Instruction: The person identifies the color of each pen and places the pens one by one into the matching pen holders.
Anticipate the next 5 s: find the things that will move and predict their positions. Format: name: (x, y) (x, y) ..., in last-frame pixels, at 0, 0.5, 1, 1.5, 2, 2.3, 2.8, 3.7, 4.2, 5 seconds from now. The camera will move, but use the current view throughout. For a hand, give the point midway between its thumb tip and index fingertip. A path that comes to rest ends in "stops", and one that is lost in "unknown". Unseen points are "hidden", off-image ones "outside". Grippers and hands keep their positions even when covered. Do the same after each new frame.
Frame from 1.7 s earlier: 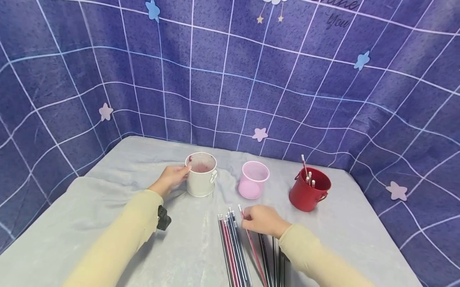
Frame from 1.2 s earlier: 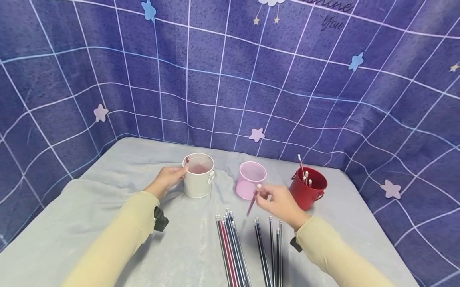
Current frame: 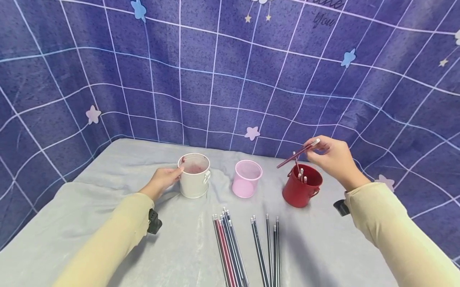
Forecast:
red pencil with white eraser: (298, 154) (321, 150) (334, 154) (328, 164) (316, 173) (312, 176) (309, 180) (310, 186) stops
right hand: (302, 150) (326, 144) (340, 148) (334, 159) (320, 169) (315, 175) (310, 181) (307, 185) (311, 190) (273, 213)

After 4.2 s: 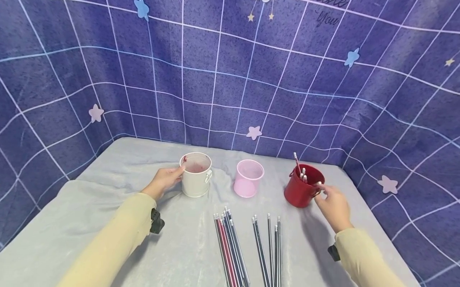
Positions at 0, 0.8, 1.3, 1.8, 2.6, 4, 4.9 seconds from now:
red pencil with white eraser: (228, 253) (228, 253) (228, 253) (228, 253) (226, 255) (243, 226) (262, 180)
right hand: (313, 190) (275, 213) (249, 221) (225, 237) (224, 239) (233, 206) (257, 176)

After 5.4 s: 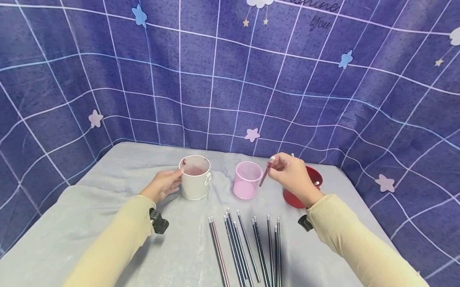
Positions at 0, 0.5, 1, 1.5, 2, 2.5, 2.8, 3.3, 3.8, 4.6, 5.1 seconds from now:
red pencil with white eraser: (266, 172) (291, 163) (315, 151) (326, 152) (317, 166) (314, 176) (315, 178) stops
right hand: (265, 170) (292, 159) (318, 146) (329, 144) (318, 163) (313, 175) (313, 178) (316, 181) (318, 186) (295, 205) (259, 225)

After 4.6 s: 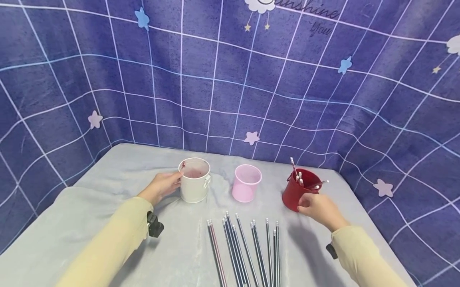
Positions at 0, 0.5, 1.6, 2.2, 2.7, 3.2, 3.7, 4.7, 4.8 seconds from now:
red pencil with white eraser: (218, 255) (218, 255) (218, 255) (219, 256) (221, 257) (226, 258) (227, 238) (229, 211) (229, 208)
right hand: (295, 208) (259, 228) (212, 260) (209, 256) (208, 249) (212, 244) (219, 242) (223, 214) (223, 211)

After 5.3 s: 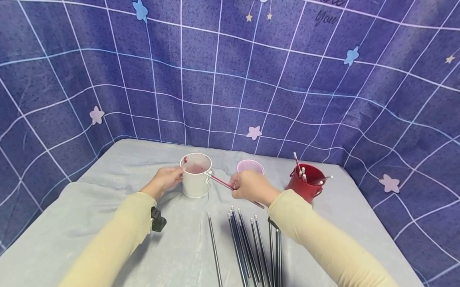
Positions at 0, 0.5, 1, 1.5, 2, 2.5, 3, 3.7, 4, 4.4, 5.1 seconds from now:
red pencil with white eraser: (234, 190) (239, 177) (264, 155) (293, 143) (310, 141) (328, 152) (326, 162) (324, 171) (323, 177) (322, 180) (324, 181)
right hand: (228, 192) (233, 179) (260, 158) (289, 146) (307, 143) (324, 153) (321, 164) (321, 173) (318, 180) (317, 181) (319, 187)

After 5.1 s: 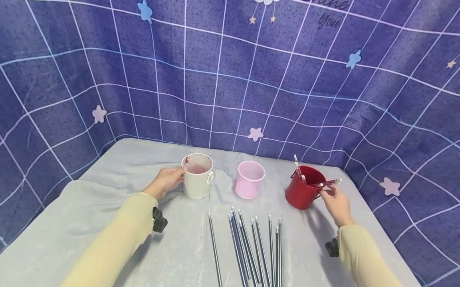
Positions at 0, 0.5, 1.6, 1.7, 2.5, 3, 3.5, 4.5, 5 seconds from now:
dark striped pencil with white eraser: (262, 253) (262, 253) (262, 253) (262, 253) (261, 254) (261, 253) (262, 249) (264, 228) (265, 220)
right hand: (320, 188) (298, 208) (258, 234) (258, 235) (255, 239) (255, 237) (255, 235) (256, 213) (259, 206)

